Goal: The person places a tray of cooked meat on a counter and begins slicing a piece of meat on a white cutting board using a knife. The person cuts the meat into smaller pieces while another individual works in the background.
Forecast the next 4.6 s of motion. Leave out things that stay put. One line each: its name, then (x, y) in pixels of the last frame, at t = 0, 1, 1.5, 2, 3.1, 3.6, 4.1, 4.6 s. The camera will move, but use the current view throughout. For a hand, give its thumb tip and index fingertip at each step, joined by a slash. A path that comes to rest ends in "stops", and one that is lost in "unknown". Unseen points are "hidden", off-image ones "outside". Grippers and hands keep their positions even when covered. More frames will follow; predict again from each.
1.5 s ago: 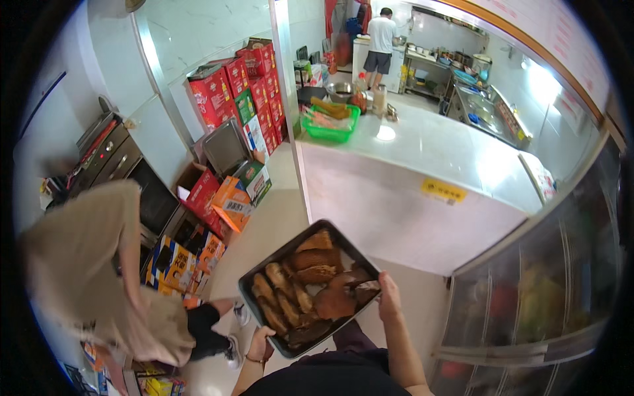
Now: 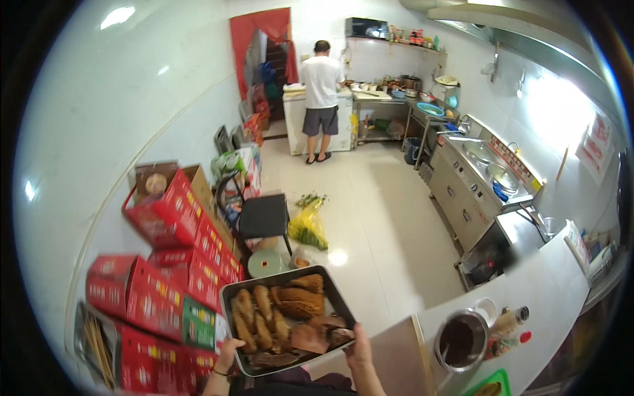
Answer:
metal tray of cooked meat: (287, 321) (365, 148) (370, 117) (371, 97) (388, 94) (395, 100) stops
small blue bowl of chopped scallions: hidden (396, 89) (396, 89) (396, 89) (411, 98) stops
large piece of braised meat: (310, 337) (376, 152) (380, 118) (378, 99) hidden hidden (402, 96) (402, 96)
small chunk of braised meat: (341, 337) (392, 165) (391, 127) (386, 106) hidden hidden hidden hidden
left hand: (239, 341)/(247, 342) (333, 161)/(336, 165) (350, 131)/(352, 133) (357, 102)/(358, 105) (380, 99)/(380, 100) (396, 107)/(397, 109) (387, 106)/(388, 108) (354, 102)/(355, 104)
right hand: (359, 325)/(349, 324) (402, 153)/(399, 155) (396, 118)/(393, 121) (391, 101)/(387, 105) (418, 111)/(417, 111) (419, 111)/(418, 113) (409, 104)/(410, 106) (370, 106)/(370, 105)

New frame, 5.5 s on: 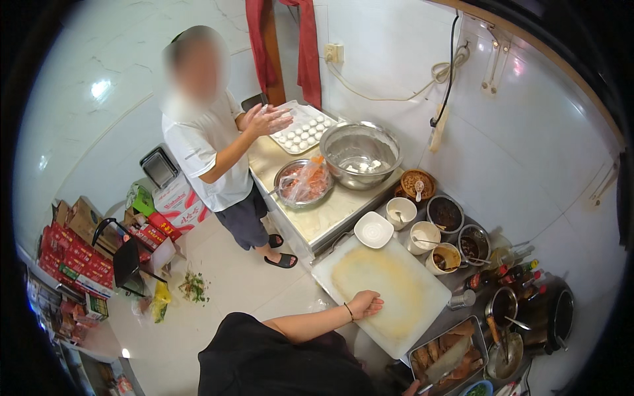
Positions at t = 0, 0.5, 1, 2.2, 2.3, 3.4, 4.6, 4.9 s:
cleaver with black handle: (448, 362) outside outside hidden hidden outside stops
left hand: (378, 293)/(379, 299) (380, 299)/(381, 307) (392, 299)/(394, 302) (399, 315)/(398, 323) (403, 318)/(402, 325) (394, 307)/(395, 310) (449, 374)/(465, 358) (447, 371)/(462, 352)
right hand: (416, 380)/(424, 380) outside outside outside outside outside outside outside

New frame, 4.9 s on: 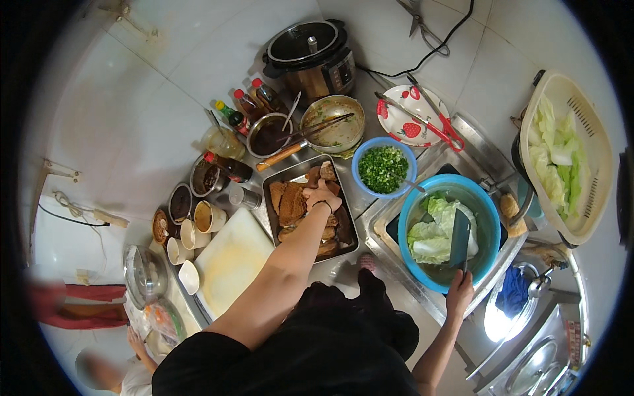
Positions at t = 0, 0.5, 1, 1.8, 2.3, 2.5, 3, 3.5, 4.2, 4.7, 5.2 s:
cleaver with black handle: (461, 241) (461, 244) (462, 239) (470, 244) (459, 245) (469, 249) (468, 254) (479, 244) (281, 239) (276, 256) (268, 262)
large piece of braised meat: (325, 189) (317, 191) (329, 200) (240, 262) (219, 278) (219, 278) (219, 278) (219, 278) (210, 278) (217, 287) (217, 287)
small chunk of braised meat: (327, 170) (327, 170) (327, 170) (327, 170) (327, 170) (327, 170) (316, 169) (311, 199) (256, 263) stops
left hand: (337, 202)/(320, 182) (314, 190)/(311, 182) (330, 193)/(320, 192) (233, 262)/(236, 257) (243, 245)/(230, 238) (315, 203)/(308, 188) (323, 173)/(312, 166) (310, 210)/(303, 189) (248, 282)/(236, 262) (251, 275)/(237, 263) (261, 262)/(256, 257)
right hand: (461, 271)/(462, 271) (461, 273)/(464, 271) (464, 269)/(465, 272) (462, 270)/(464, 276) (455, 268)/(460, 272) (456, 277)/(458, 283) (455, 285)/(455, 289) (462, 271)/(467, 272) (298, 269)/(298, 266) (288, 275)/(294, 268) (281, 280)/(287, 274)

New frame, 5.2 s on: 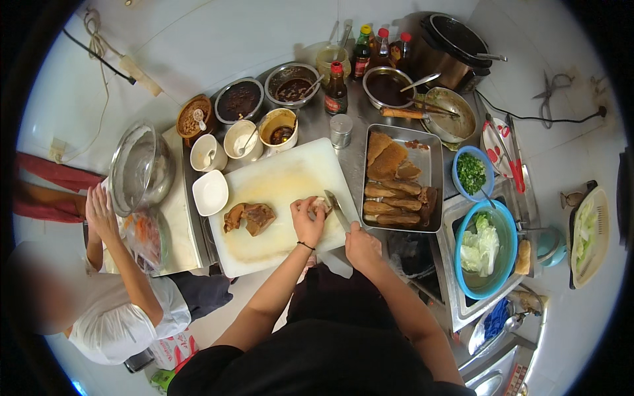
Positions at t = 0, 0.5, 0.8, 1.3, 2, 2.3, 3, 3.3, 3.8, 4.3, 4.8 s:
cleaver with black handle: (338, 211) (330, 209) (330, 214) (326, 211) (322, 204) (320, 201) (329, 209) (327, 206) (324, 200) (325, 204) (322, 208)
left hand: (319, 207)/(315, 199) (319, 208)/(315, 204) (316, 210)/(313, 204) (317, 209)/(312, 206) (316, 209)/(313, 207) (316, 211)/(312, 207) (320, 209)/(314, 206) (320, 209)/(314, 207) (319, 210)/(315, 206) (320, 210)/(313, 206) (314, 214)/(308, 212)
right hand: (347, 235)/(354, 231) (346, 240)/(351, 233) (347, 244)/(349, 239) (339, 240)/(343, 234) (335, 230)/(337, 224) (338, 229)/(340, 225) (351, 234)/(351, 230) (346, 230)/(346, 227) (343, 223)/(344, 217) (349, 231)/(349, 226) (343, 233)/(344, 229)

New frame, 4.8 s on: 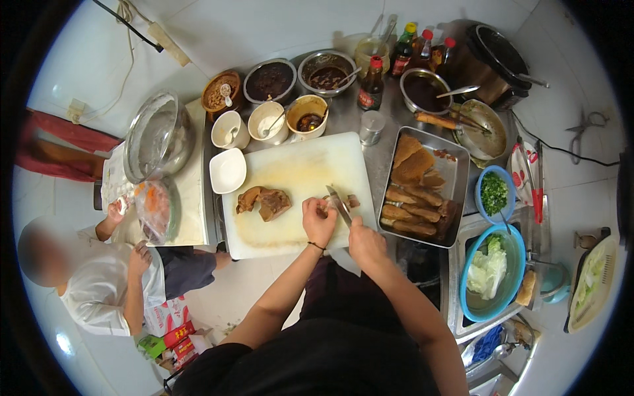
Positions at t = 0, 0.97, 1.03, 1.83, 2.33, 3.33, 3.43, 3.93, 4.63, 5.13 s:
cleaver with black handle: (340, 205) (331, 202) (332, 201) (332, 205) (332, 207) (327, 203) (326, 195) (335, 207) (335, 200) (339, 201)
right hand: (357, 233)/(359, 230) (348, 225)/(349, 221) (348, 224)/(349, 220) (346, 236)/(349, 230) (347, 232)/(353, 227) (339, 227)/(342, 223) (338, 224)/(341, 221) (354, 231)/(356, 224) (351, 225)/(353, 220) (355, 230)/(356, 222)

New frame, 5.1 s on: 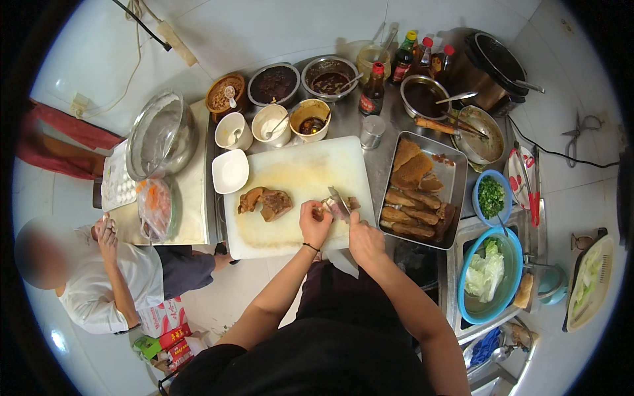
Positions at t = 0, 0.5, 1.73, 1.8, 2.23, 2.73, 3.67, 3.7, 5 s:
cleaver with black handle: (340, 202) (332, 207) (326, 203) (326, 201) (321, 202) (326, 209) (329, 206) (329, 206) (322, 198)
right hand: (355, 230)/(356, 223) (349, 231)/(351, 225) (332, 218)/(339, 217) (333, 219)/(339, 217) (331, 226)/(334, 222) (336, 228)/(338, 224) (348, 231)/(349, 222) (348, 231)/(349, 222) (338, 222)/(338, 214)

